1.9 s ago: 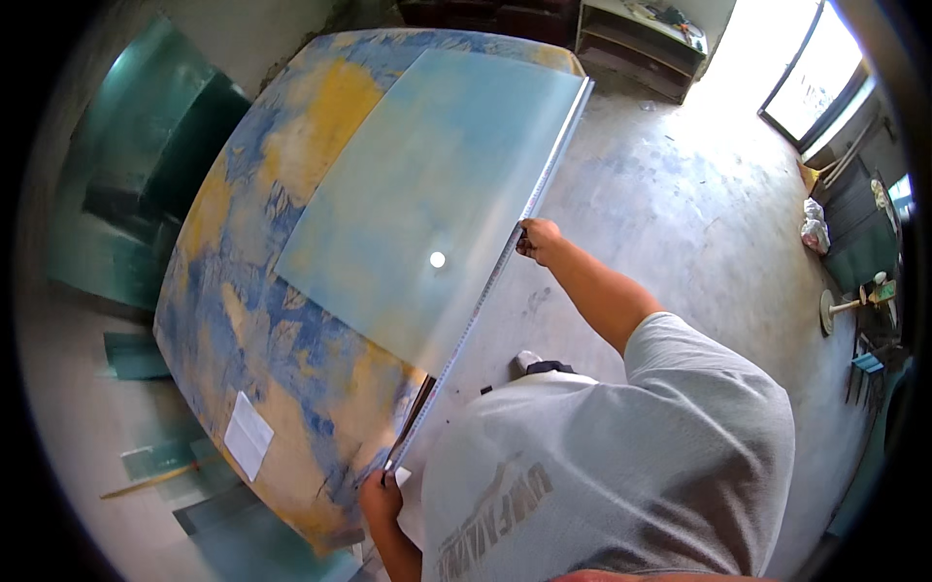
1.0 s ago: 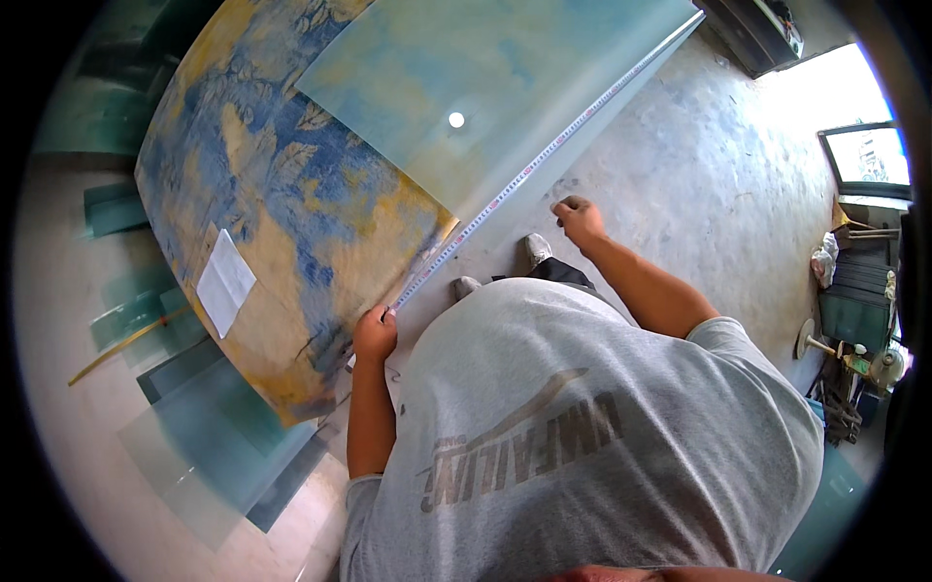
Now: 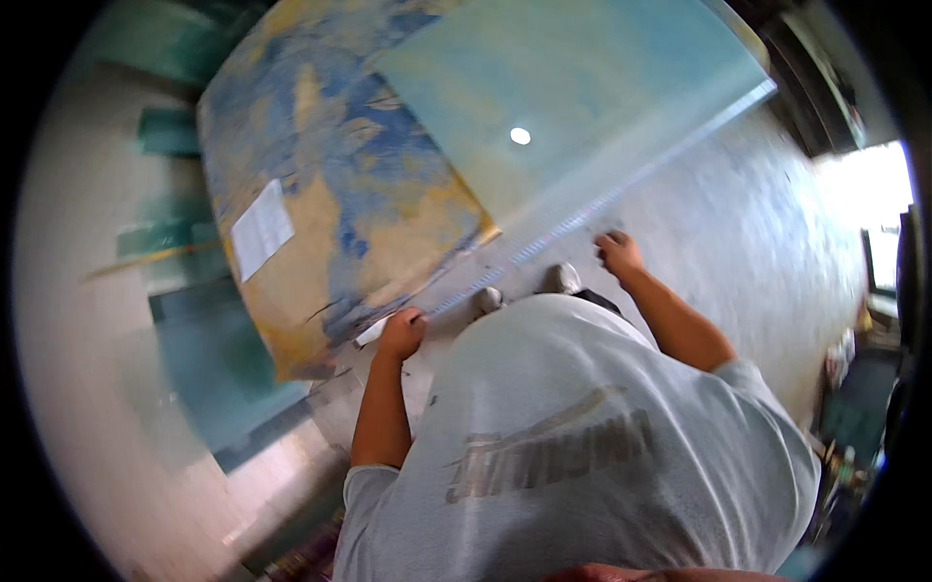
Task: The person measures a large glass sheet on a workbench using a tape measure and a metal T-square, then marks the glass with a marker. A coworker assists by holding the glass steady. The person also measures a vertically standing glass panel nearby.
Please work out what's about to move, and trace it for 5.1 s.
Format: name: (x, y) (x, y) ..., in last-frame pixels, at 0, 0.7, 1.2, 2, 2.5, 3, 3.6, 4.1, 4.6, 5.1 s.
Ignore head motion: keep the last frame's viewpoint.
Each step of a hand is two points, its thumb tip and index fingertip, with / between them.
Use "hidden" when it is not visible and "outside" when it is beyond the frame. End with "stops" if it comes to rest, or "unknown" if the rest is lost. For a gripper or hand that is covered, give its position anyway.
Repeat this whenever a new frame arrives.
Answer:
orange and black tape measure: (411, 322) (476, 319) (450, 373) (337, 451) (315, 256) (304, 272) stops
left hand: (425, 320)/(423, 317) (490, 323)/(482, 317) (456, 371)/(453, 364) (340, 457)/(338, 438) (437, 477)/(440, 479) (367, 465)/(367, 464) (301, 418)/(300, 412) (231, 345)/(233, 346) (153, 259)/(160, 261) (162, 247)/(166, 245)
right hand: (598, 236)/(598, 245) (651, 155)/(627, 163) (510, 243)/(503, 256) (332, 451)/(343, 447) (322, 264)/(314, 233) (288, 291)/(280, 269) (291, 338)/(282, 318) (290, 330)/(291, 318) (295, 331)/(303, 328) (253, 333)/(261, 338)

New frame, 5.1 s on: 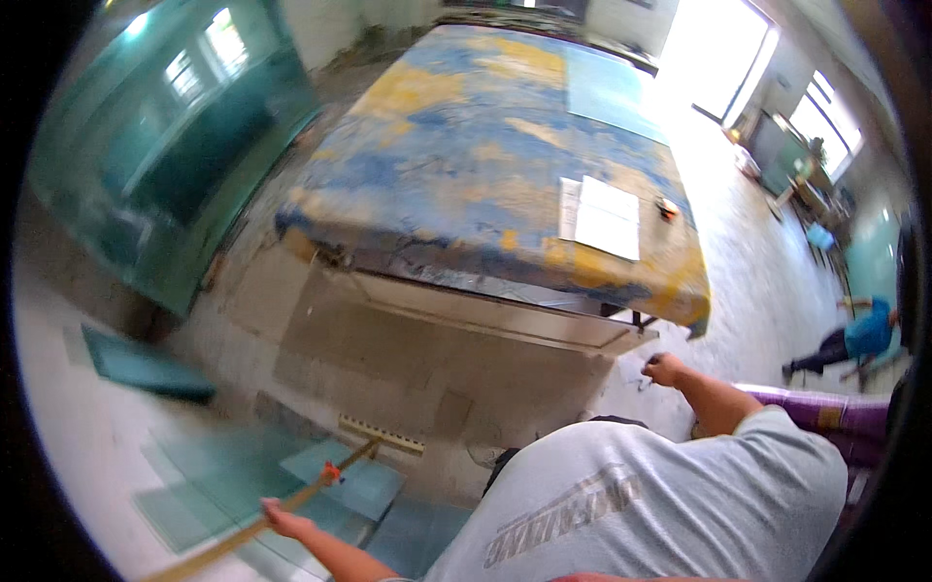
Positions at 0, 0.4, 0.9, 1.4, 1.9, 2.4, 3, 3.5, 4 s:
gold T-square glass cutter: (313, 487) (377, 449) (647, 371) (772, 306) (800, 246) (800, 164) (807, 156) (781, 140) (754, 143)
left hand: (266, 501)/(267, 498) (379, 435)/(376, 439) (743, 360)/(734, 362) (854, 235)/(847, 250) (823, 265)/(821, 250) (823, 201)/(818, 204) (809, 176)/(806, 185) (783, 156)/(785, 170) (764, 148)/(768, 157)
right hand: (645, 371)/(649, 371) (642, 388)/(643, 384) (681, 416)/(677, 414) (752, 367)/(763, 361) (806, 277)/(805, 284) (827, 220)/(823, 218) (834, 149)/(830, 156) (805, 123)/(801, 130) (774, 141)/(774, 142)

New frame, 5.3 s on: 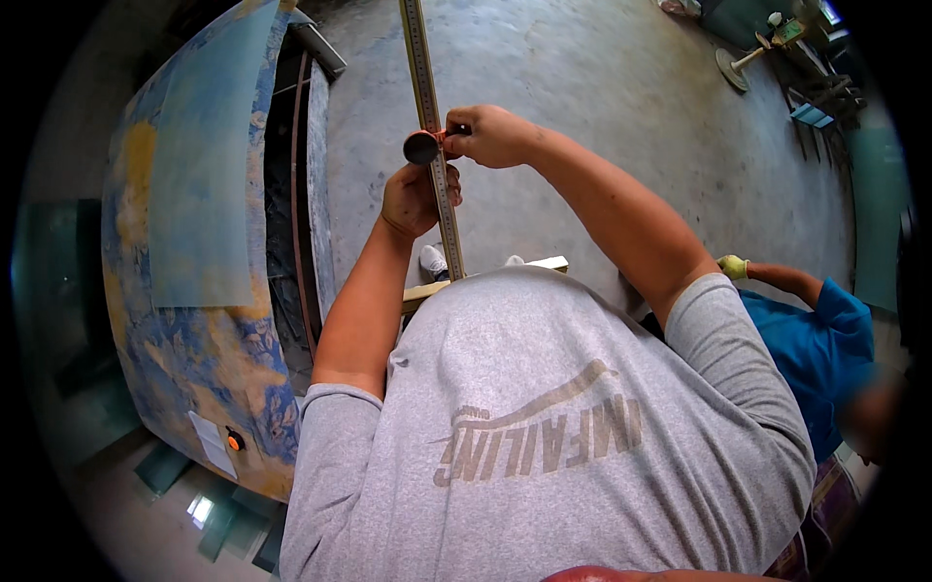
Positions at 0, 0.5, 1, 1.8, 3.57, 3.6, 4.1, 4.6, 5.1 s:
gold T-square glass cutter: (433, 140) (463, 145) (472, 146) (468, 136) (175, 64) (172, 57) (157, 10) (132, 28) (129, 39)
large frosted glass sheet: (207, 160) (207, 160) (207, 160) (207, 160) (207, 160) (207, 160) (202, 160) (209, 163) (200, 178)
left hand: (423, 155)/(456, 152) (454, 162)/(486, 156) (463, 159)/(493, 155) (459, 154)/(486, 154) (270, 246)/(281, 247) (272, 244)/(283, 244) (263, 252)/(270, 244) (277, 253)/(280, 248) (260, 248)/(264, 245)
right hand: (448, 143)/(456, 140) (476, 147)/(483, 144) (485, 147)/(492, 149) (491, 117)/(490, 152) (187, 85)/(193, 78) (186, 79)/(192, 72) (162, 27)/(165, 22) (134, 44)/(139, 39) (132, 54)/(136, 48)

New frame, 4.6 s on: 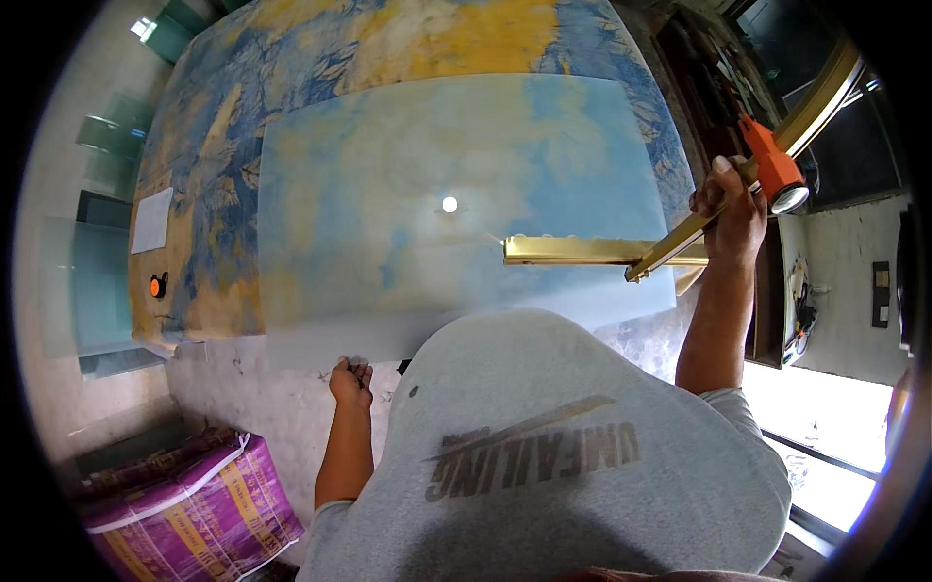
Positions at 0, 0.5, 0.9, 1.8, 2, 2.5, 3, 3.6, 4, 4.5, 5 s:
gold T-square glass cutter: (762, 164) (736, 124) (721, 115) (417, 154) (364, 189) (364, 201) (375, 199) (378, 205) (333, 195) (283, 201) (278, 206)
large frosted glass sheet: (459, 207) (442, 184) (459, 191) (426, 196) stops
left hand: (341, 357)/(348, 356) (343, 336)/(350, 332) (331, 336)/(345, 337) (417, 364)/(422, 357) (389, 366)/(397, 366) (392, 362)/(399, 361) (396, 361)/(404, 362) (396, 361)/(403, 365) (367, 359)/(376, 355) (318, 354)/(328, 356) (307, 350)/(317, 353)
right hand: (719, 160)/(724, 171) (695, 127)/(703, 129) (686, 126)/(687, 141) (390, 195)/(395, 192) (336, 230)/(340, 231) (328, 239)/(336, 238) (340, 233)/(344, 236) (340, 235)/(346, 232) (313, 225)/(321, 220) (285, 233)/(292, 225) (287, 230)/(295, 228)

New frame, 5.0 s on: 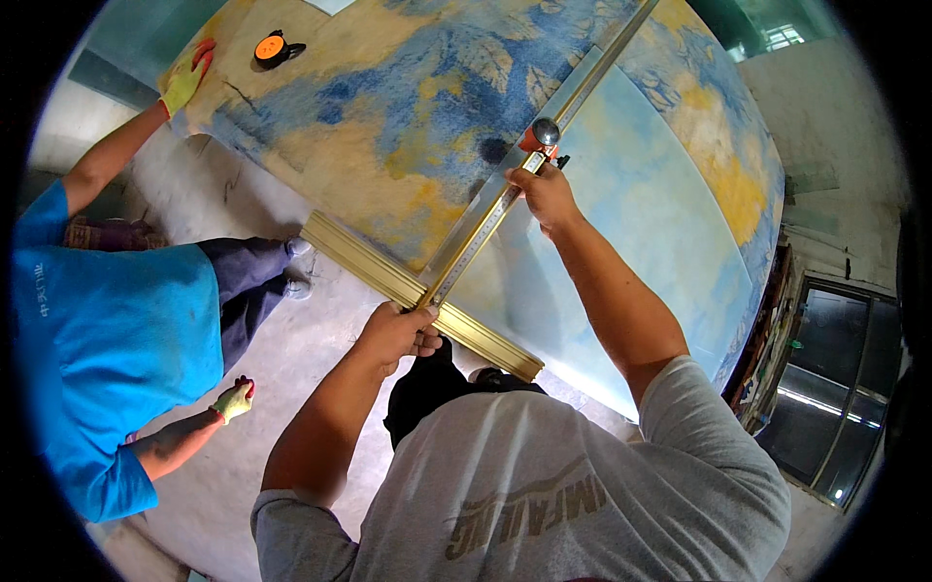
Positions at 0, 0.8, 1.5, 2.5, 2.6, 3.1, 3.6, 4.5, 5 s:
gold T-square glass cutter: (539, 151) (544, 160) (540, 157) (529, 151) (528, 155) (591, 205) (653, 280) (705, 350) (722, 381)
left hand: (433, 308)/(434, 314) (449, 332)/(427, 312) (439, 330)/(414, 314) (431, 323)/(407, 308) (431, 325)/(408, 310) (492, 360)/(469, 345) (574, 400)/(553, 392) (643, 433)/(628, 427) (670, 452)/(658, 443)
right hand: (510, 172)/(511, 175) (517, 177)/(521, 178) (514, 185)/(514, 183) (504, 175)/(508, 184) (506, 177)/(509, 186) (567, 229)/(568, 231) (634, 298)/(632, 297) (692, 358)/(690, 357) (711, 390)/(711, 386)

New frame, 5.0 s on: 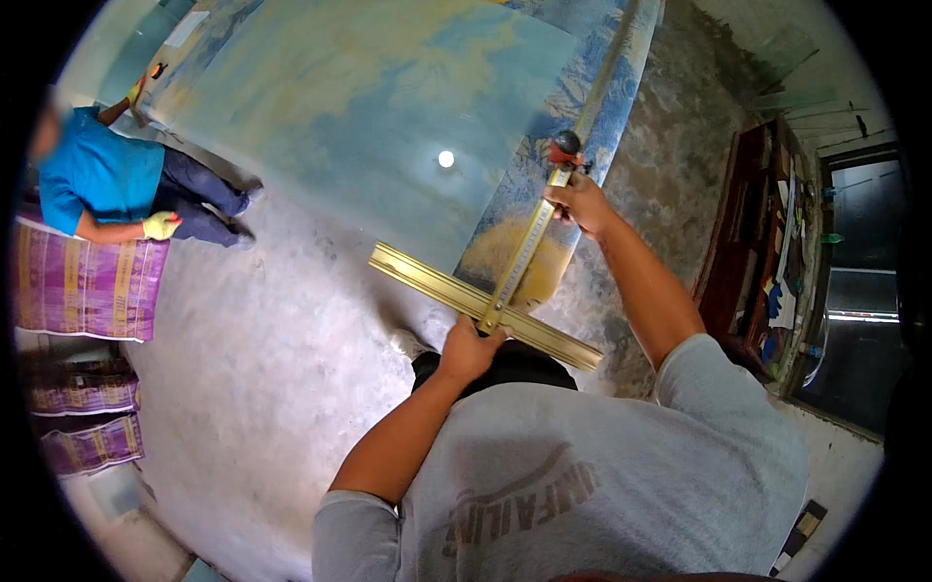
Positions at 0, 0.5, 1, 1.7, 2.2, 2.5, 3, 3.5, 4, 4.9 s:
gold T-square glass cutter: (562, 169) (666, 219) (726, 368) (785, 436) (788, 431) (792, 450) (795, 475) (798, 486) (794, 490) (794, 494)
left hand: (504, 329)/(477, 311) (540, 389)/(516, 371) (443, 409)/(431, 398) (452, 415)/(443, 411) (460, 444)/(449, 441) (433, 437)/(421, 434) (405, 432)/(394, 429) (394, 427)/(397, 420) stops
right hand: (545, 189)/(551, 189) (630, 254)/(641, 225) (687, 366)/(698, 357) (759, 434)/(770, 421) (770, 434)/(776, 423) (771, 449)/(779, 435) (771, 470)/(782, 457) (779, 476)/(780, 469) stops

